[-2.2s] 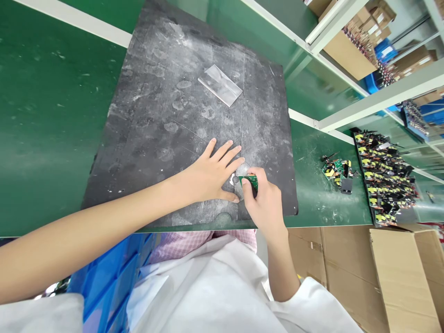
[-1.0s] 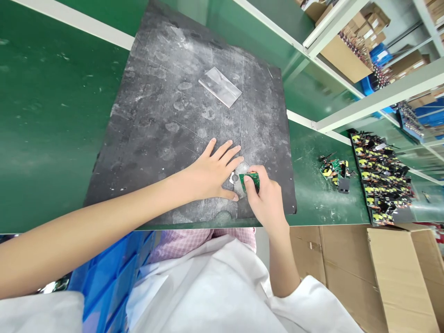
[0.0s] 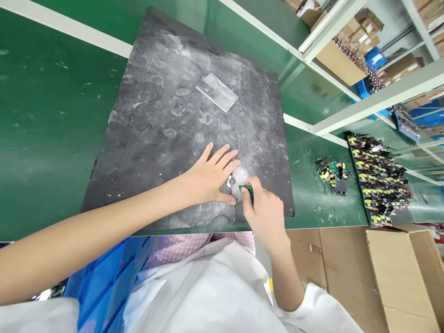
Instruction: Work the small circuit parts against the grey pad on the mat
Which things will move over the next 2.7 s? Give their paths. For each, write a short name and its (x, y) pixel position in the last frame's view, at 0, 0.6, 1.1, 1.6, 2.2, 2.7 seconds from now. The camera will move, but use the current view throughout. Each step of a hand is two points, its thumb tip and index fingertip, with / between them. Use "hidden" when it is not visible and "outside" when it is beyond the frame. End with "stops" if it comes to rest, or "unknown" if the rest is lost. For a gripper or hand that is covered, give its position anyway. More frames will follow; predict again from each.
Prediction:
small green circuit board: (248, 191) (245, 176) (244, 177) (247, 178) (250, 180) (251, 181)
right hand: (245, 186)/(245, 185) (244, 177)/(243, 175) (242, 175)/(240, 173) (242, 176)/(241, 174) (245, 179)/(245, 175) (246, 180)/(246, 174)

